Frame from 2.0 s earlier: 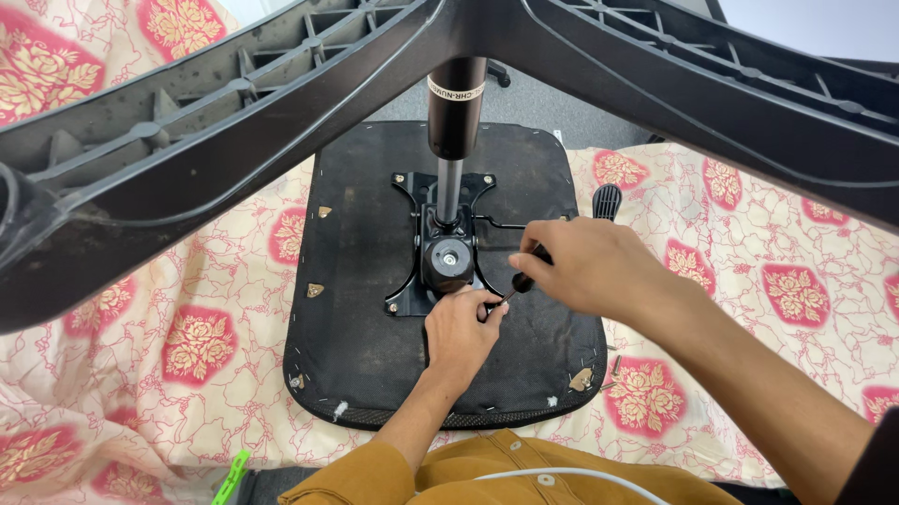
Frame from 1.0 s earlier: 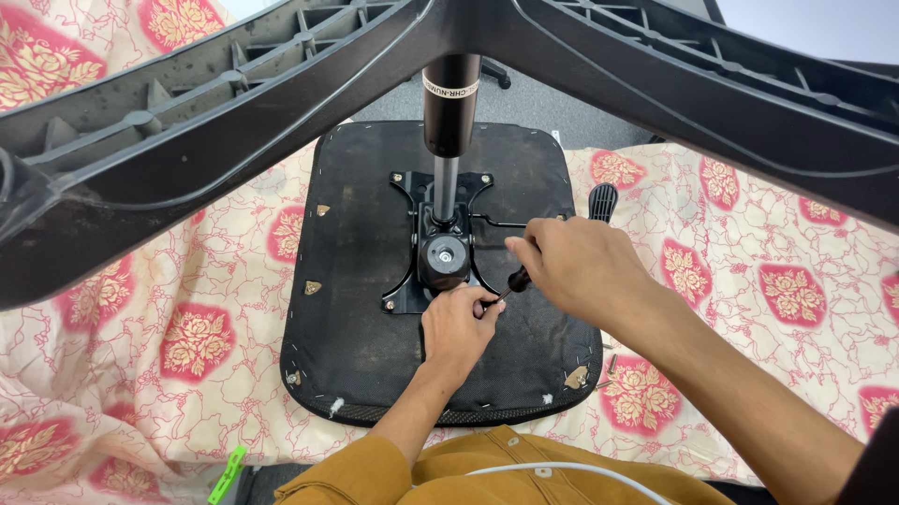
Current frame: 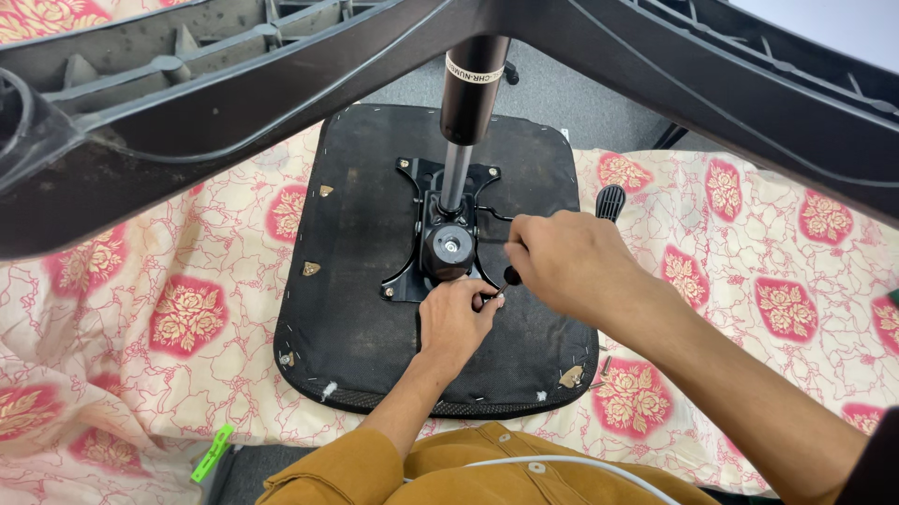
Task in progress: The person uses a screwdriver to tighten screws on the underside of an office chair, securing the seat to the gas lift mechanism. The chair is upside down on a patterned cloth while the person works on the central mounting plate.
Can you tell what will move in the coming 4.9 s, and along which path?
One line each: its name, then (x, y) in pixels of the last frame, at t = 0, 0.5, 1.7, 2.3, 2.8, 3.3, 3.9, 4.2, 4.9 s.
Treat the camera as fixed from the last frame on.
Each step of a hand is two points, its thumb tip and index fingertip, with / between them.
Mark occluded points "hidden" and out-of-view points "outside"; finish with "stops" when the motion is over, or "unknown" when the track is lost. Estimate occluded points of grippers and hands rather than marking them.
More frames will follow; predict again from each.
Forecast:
right hand: (515, 248)/(527, 250) (547, 266)/(536, 251) (507, 271)/(519, 245) (522, 262)/(513, 252) (495, 237)/(528, 253) (543, 264)/(522, 249) (517, 258)/(537, 251) (546, 272)/(529, 259) (511, 249)/(523, 254)

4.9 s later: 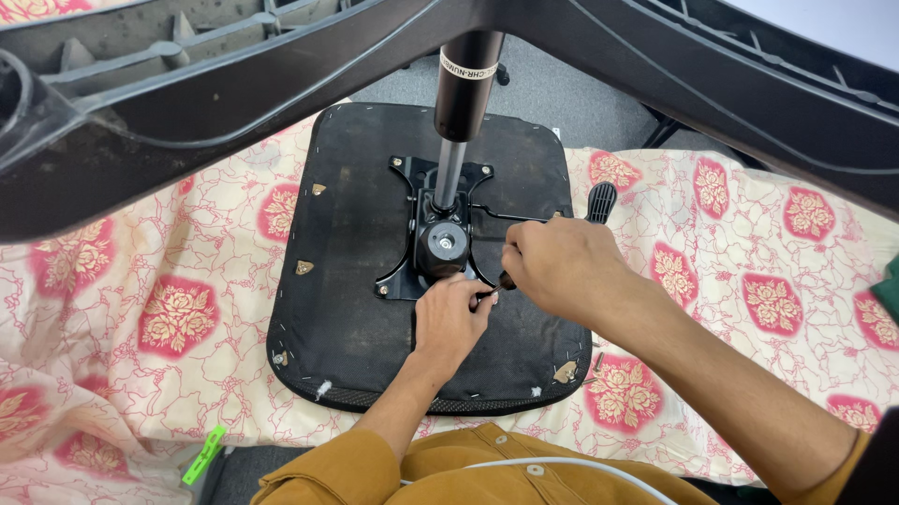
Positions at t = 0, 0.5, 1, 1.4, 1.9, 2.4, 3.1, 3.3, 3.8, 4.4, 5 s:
black-handled screwdriver: (508, 279) (521, 267) (520, 267) (509, 268) (514, 261) (499, 275) (525, 263) (525, 263) (517, 273) stops
right hand: (510, 249)/(521, 255) (551, 265)/(535, 239) (531, 255)/(531, 249) (497, 239)/(524, 237) (533, 258)/(513, 248) (497, 262)/(512, 254) (547, 262)/(538, 242) (543, 258)/(531, 244) (515, 237)/(555, 259) (534, 263)/(514, 244) (513, 229)/(552, 247)

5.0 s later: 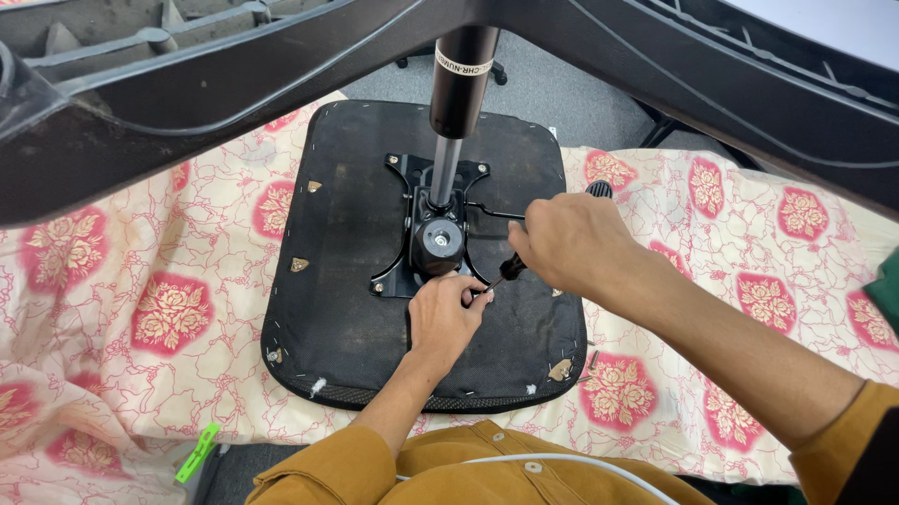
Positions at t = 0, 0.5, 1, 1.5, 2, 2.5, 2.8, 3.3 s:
right hand: (510, 226)/(549, 246) (541, 260)/(523, 245) (504, 236)/(537, 248) (528, 259)/(519, 227) (515, 260)/(520, 246) (499, 246)/(537, 261) (541, 261)/(527, 243) (513, 252)/(525, 239)

